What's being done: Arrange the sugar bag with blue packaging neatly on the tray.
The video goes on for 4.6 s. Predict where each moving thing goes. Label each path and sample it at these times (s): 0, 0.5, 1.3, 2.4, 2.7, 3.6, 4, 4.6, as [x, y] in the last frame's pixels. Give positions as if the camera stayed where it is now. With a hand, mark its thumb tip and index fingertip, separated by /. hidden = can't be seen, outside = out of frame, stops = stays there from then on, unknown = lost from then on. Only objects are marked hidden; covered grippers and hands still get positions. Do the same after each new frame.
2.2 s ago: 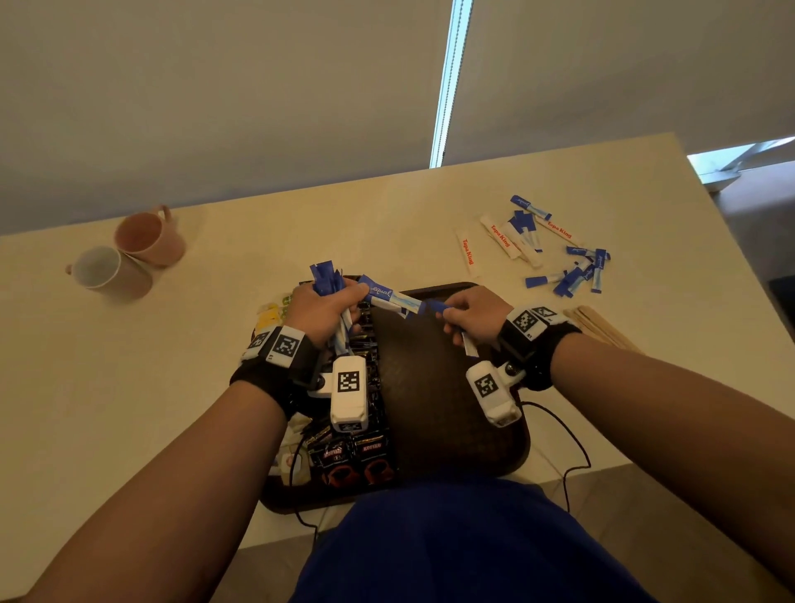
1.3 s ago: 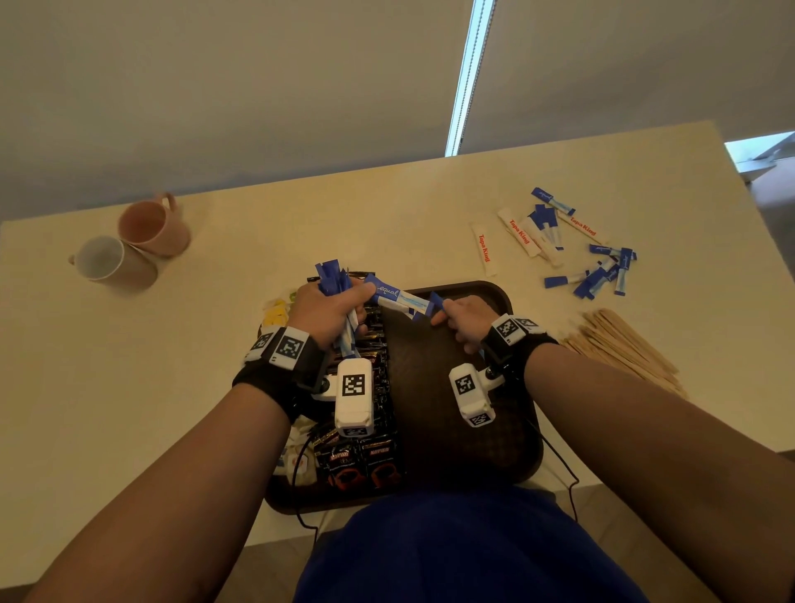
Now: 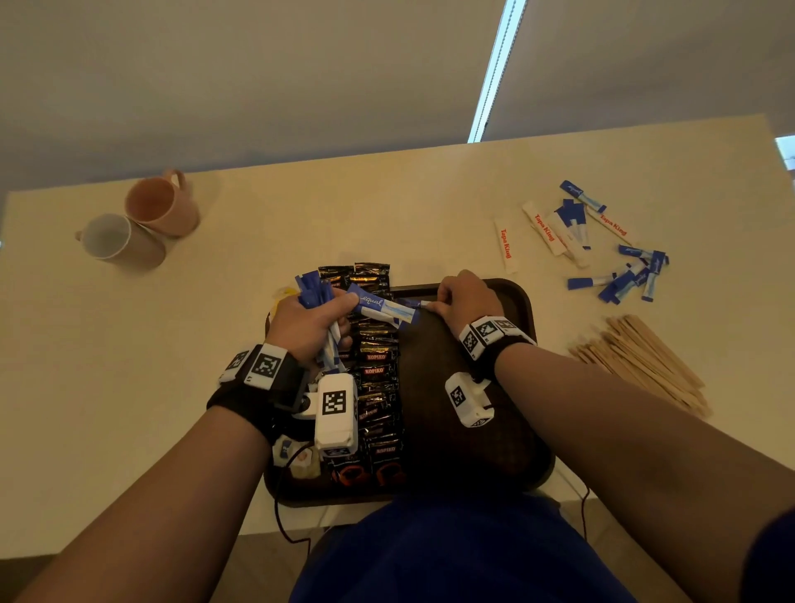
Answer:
blue sugar sachet: hidden hidden [470, 344] [449, 337] [444, 340] [425, 320] [420, 312] [419, 310]
blue sugar sachet: [383, 305] [386, 306] [400, 308] [394, 310] [391, 311] [383, 303] stops
right hand: [426, 300]/[440, 303] [424, 292]/[427, 295] [470, 335]/[458, 316] [471, 327]/[466, 321] [452, 337]/[447, 326] [424, 315]/[418, 296] [420, 311]/[422, 301] [421, 306]/[424, 305]

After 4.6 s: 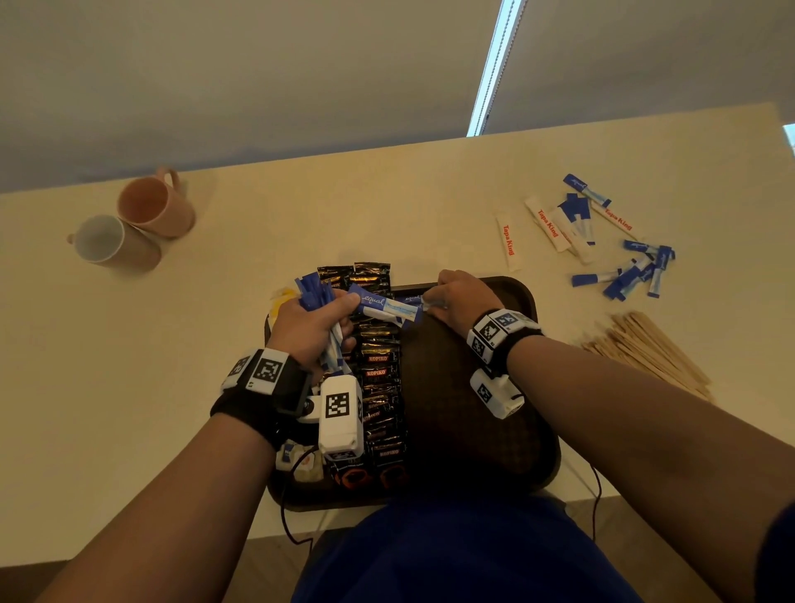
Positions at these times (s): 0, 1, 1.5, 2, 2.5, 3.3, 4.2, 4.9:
bunch of blue sugar sachets: [319, 302] [339, 301] [339, 302] [319, 303] [318, 304] [321, 304] stops
blue sugar sachet: [385, 303] [404, 300] [430, 281] [435, 319] [429, 321] stops
blue sugar sachet: hidden hidden [419, 282] [431, 323] [432, 329] [428, 328] [431, 333] [433, 334]
blue sugar sachet: hidden [399, 308] [404, 305] [383, 301] [381, 302] [386, 302] stops
left hand: [354, 295]/[354, 299] [377, 290]/[373, 298] [375, 300]/[376, 300] [356, 298]/[356, 298] [354, 301]/[356, 300] [357, 300]/[358, 300] stops
right hand: [426, 306]/[429, 304] [420, 304]/[415, 292] [442, 290]/[438, 287] [445, 312]/[445, 310] [438, 320]/[440, 317] [438, 319]/[440, 316] [443, 334]/[441, 325] [446, 335]/[444, 331]

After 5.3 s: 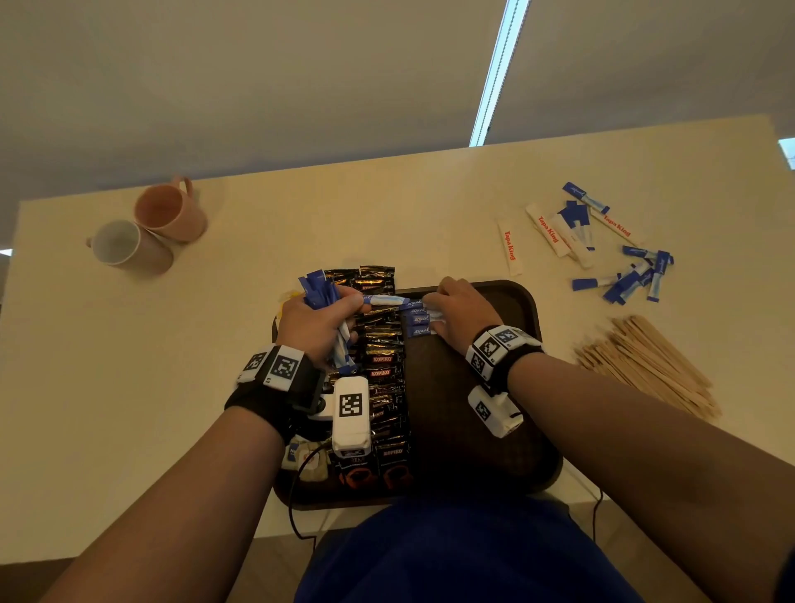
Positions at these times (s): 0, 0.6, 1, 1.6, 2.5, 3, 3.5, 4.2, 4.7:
bunch of blue sugar sachets: [324, 301] [327, 298] [328, 299] [339, 309] [332, 307] [346, 300] [347, 304] [380, 298] [385, 299]
blue sugar sachet: [386, 300] [388, 298] [392, 299] [435, 314] [425, 316] hidden hidden hidden hidden
left hand: [359, 297]/[360, 296] [361, 295]/[362, 295] [364, 297]/[365, 298] [382, 308]/[382, 311] [368, 307]/[368, 307] [368, 270]/[371, 299] [368, 276]/[381, 292] [396, 300]/[413, 293] [410, 298]/[411, 296]
right hand: [429, 321]/[425, 301] [430, 324]/[431, 308] [417, 308]/[414, 279] [452, 315]/[452, 311] [438, 331]/[443, 326] [376, 328]/[389, 326] [380, 336]/[386, 315] [416, 317]/[420, 315] [419, 303]/[428, 310]

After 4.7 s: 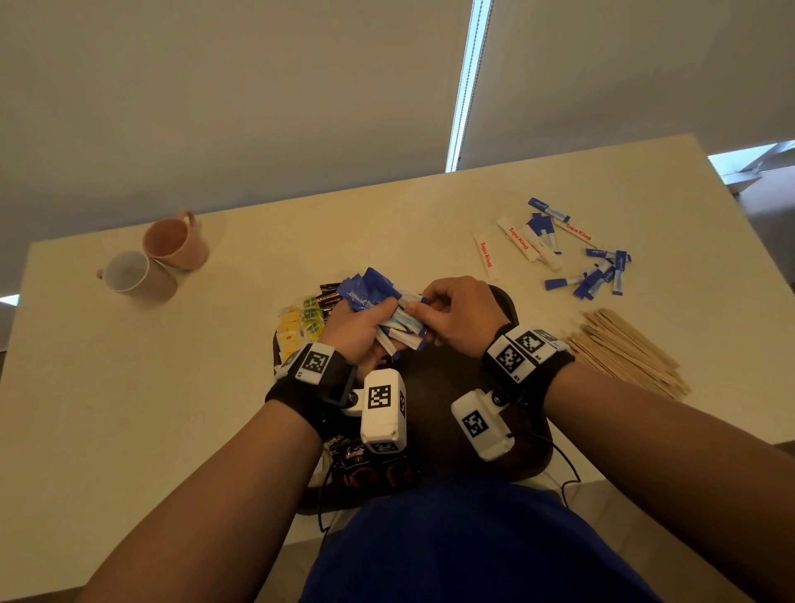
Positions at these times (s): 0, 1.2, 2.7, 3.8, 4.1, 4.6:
bunch of blue sugar sachets: [376, 301] [362, 290] [333, 309] [338, 310] [338, 311] [380, 317]
pair of blue sugar sachets: [395, 292] [411, 279] [423, 338] stops
left hand: [399, 297]/[400, 299] [389, 284]/[390, 295] [356, 301]/[359, 309] [361, 300]/[364, 309] [361, 297]/[365, 314] [412, 322]/[411, 329]
right hand: [407, 301]/[415, 308] [421, 296]/[419, 281] [442, 340]/[449, 338] [441, 349]/[449, 354] [431, 327]/[443, 338] [384, 308]/[385, 308]

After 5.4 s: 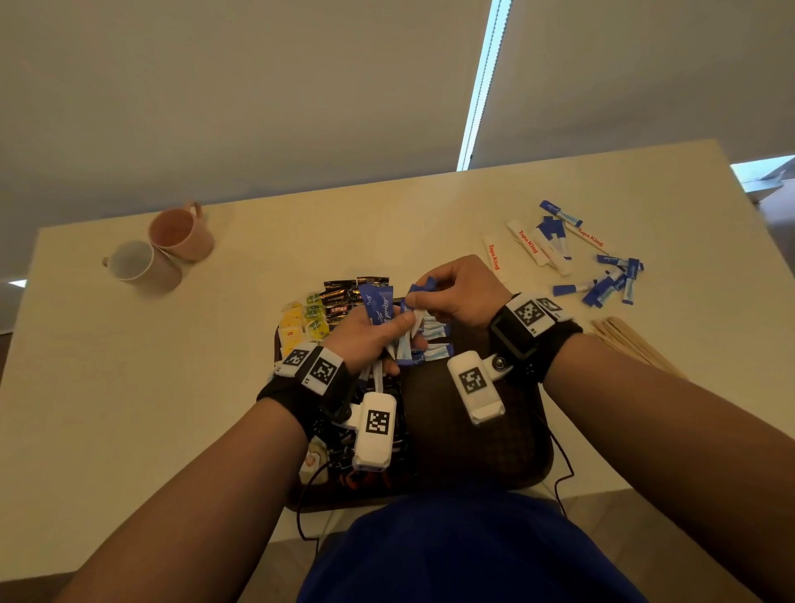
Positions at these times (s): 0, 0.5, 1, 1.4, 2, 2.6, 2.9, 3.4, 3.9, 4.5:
bunch of blue sugar sachets: [383, 312] [382, 308] [352, 301] [349, 306] [354, 307] [350, 310] [350, 312] [349, 315] [346, 313] [369, 315]
pair of blue sugar sachets: [420, 298] [410, 288] [434, 337] [426, 371] [435, 373] [433, 374] [427, 368] stops
left hand: [411, 310]/[420, 313] [408, 302]/[418, 298] [371, 294]/[385, 308] [370, 298]/[384, 312] [374, 298]/[388, 312] [371, 303]/[385, 315] [370, 304]/[385, 316] [370, 306]/[384, 318] [370, 307]/[383, 317] [402, 309]/[408, 316]
right hand: [408, 297]/[411, 301] [408, 295]/[409, 297] [433, 343]/[434, 339] [437, 380]/[437, 365] [453, 374]/[455, 372] [436, 373]/[442, 358] [436, 367]/[439, 358] [437, 362]/[435, 358] [441, 349]/[442, 347] [396, 303]/[388, 302]

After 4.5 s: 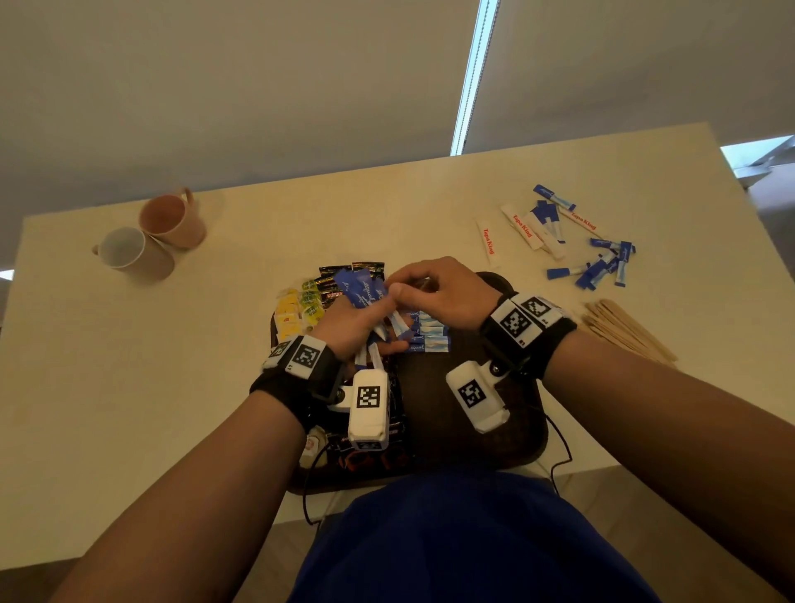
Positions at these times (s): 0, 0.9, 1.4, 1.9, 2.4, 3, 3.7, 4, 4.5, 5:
bunch of blue sugar sachets: [366, 297] [378, 313] [350, 309] [345, 308] [338, 307] [339, 308] [391, 290] [436, 289] [436, 290] [418, 296]
pair of blue sugar sachets: hidden [415, 290] [435, 372] [439, 366] [437, 363] [423, 362] [435, 360] stops
pair of blue sugar sachets: hidden hidden hidden hidden hidden hidden hidden [446, 280] [481, 264] [457, 297]
left hand: [399, 290]/[405, 298] [414, 314]/[426, 324] [382, 301]/[395, 316] [378, 301]/[390, 315] [373, 298]/[384, 313] [373, 300]/[383, 314] [408, 289]/[427, 292] [456, 301]/[471, 296] [454, 284]/[468, 290] [433, 286]/[449, 293]
right hand: [393, 285]/[385, 284] [412, 287]/[414, 288] [440, 368]/[438, 361] [448, 364]/[448, 351] [445, 369]/[445, 354] [431, 363]/[432, 357] [437, 273]/[435, 279] [446, 286]/[452, 295] [474, 261]/[478, 266] [466, 296]/[463, 287]

